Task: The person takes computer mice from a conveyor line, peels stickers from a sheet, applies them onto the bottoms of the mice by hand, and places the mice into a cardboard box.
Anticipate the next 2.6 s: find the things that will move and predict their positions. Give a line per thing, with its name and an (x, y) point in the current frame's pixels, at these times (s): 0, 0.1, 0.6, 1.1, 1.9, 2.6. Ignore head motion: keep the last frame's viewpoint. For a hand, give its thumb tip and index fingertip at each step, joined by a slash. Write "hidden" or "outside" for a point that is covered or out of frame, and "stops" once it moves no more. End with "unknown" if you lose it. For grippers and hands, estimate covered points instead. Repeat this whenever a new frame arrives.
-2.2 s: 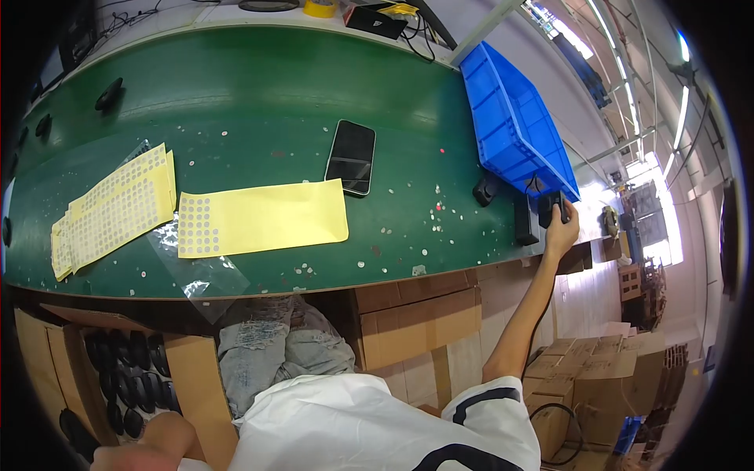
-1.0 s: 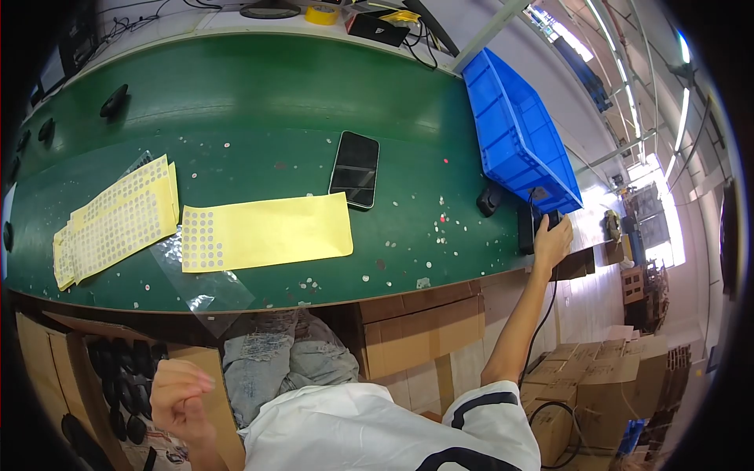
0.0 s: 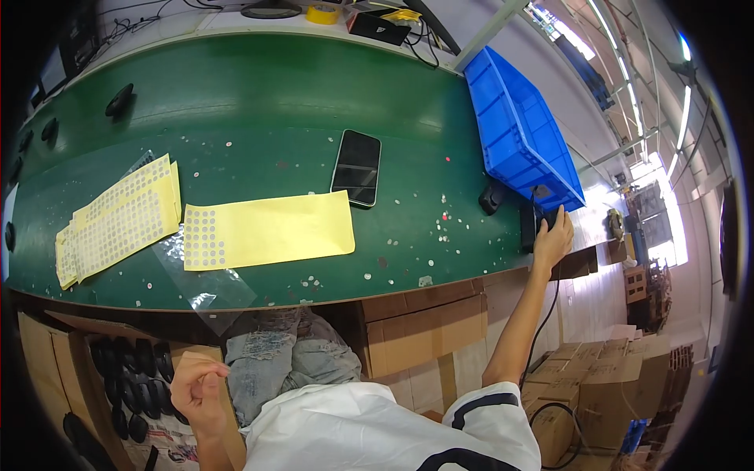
smartphone: (356, 168) (356, 168) (356, 168) (356, 167) (359, 180) (395, 198)
left hand: (214, 373)/(216, 369) (214, 372)/(217, 367) (282, 355)/(284, 349) (283, 347)/(284, 341) unknown
right hand: (546, 222)/(561, 209) (545, 221)/(560, 208) (373, 203)/(372, 171) (375, 160)/(374, 139) (363, 154)/(348, 140) (407, 228)/(419, 195)

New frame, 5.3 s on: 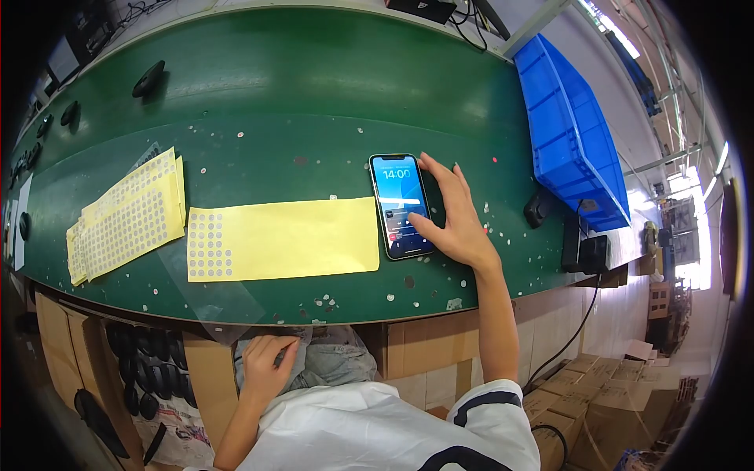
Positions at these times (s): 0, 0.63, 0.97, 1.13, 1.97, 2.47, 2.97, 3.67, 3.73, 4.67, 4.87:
smartphone: (402, 206) (402, 207) (402, 206) (402, 206) (402, 205) (402, 206) (403, 205) (406, 203) (416, 198) (443, 185) (443, 185)

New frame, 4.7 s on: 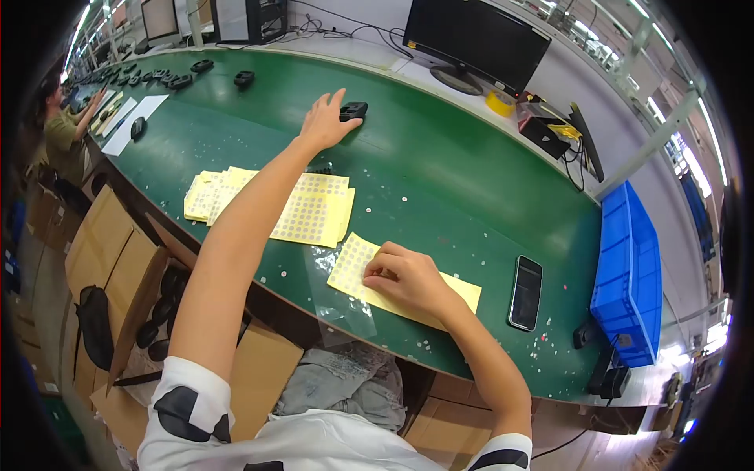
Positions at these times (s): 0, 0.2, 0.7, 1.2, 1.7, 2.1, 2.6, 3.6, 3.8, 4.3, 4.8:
black computer mouse: (351, 112) (355, 111) (364, 211) (341, 265) (347, 273) stops
black device with cable: (615, 382) (615, 382) (615, 382) (615, 382) (615, 382) (615, 382) (615, 382) (596, 383) (585, 402) (462, 439) (452, 419)
black rectangular power bank: (598, 372) (598, 372) (598, 372) (598, 372) (598, 372) (598, 372) (602, 369) (610, 364) (601, 383) (484, 432) (473, 439)
left hand: (352, 120)/(341, 95) (360, 124)/(348, 107) (347, 235)/(349, 205) (336, 289)/(334, 260) (343, 298)/(341, 273) stops
right hand: (374, 282)/(373, 276) (370, 279)/(375, 273) (376, 278)/(379, 271) (369, 275)/(375, 268) (365, 273)/(371, 271) (357, 279)/(362, 275) (503, 270)/(511, 261) (597, 362)/(597, 374) (592, 382)/(588, 391) (473, 427)/(467, 436) (463, 405)/(473, 411)

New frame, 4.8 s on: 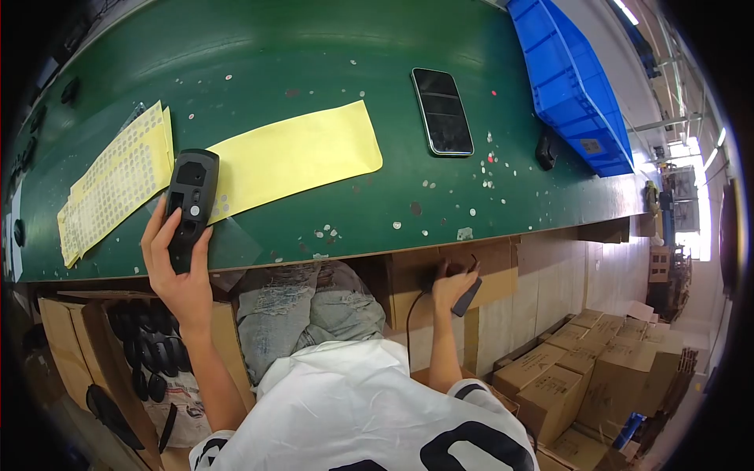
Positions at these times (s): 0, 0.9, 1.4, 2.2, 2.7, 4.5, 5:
black computer mouse: (190, 204) (191, 202) (149, 353) (179, 390) (168, 383) stops
right hand: (438, 263)/(452, 265) (328, 308)/(343, 322) (291, 318)/(305, 325) (289, 316)/(303, 323) unknown

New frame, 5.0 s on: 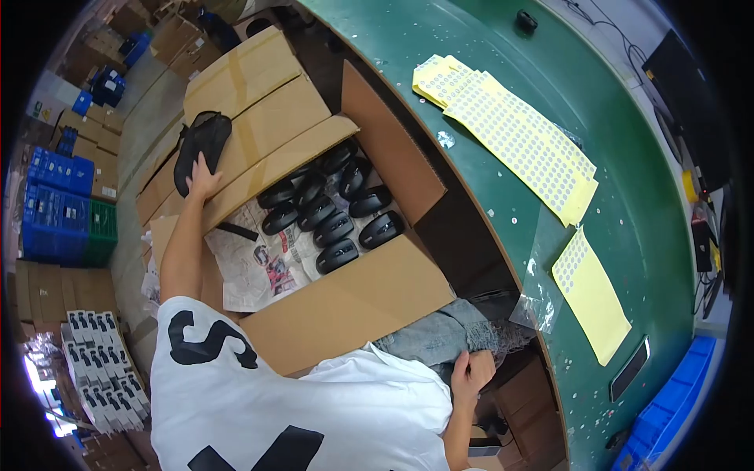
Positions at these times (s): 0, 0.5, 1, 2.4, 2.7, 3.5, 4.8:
black pouch with strap: (201, 151) (140, 137) (545, 413) hidden hidden hidden hidden
left hand: (217, 170)/(203, 155) (127, 122)/(127, 133) (397, 373)/(439, 305) (478, 372)/(492, 373) (487, 380)/(493, 380) (501, 367)/(506, 363) (502, 360)/(507, 356)
right hand: (464, 351)/(464, 364) (467, 352)/(466, 364) (427, 410)/(482, 330) (623, 432)/(627, 425) (620, 333)/(626, 323) (578, 296)/(581, 293) (578, 301)/(581, 294)

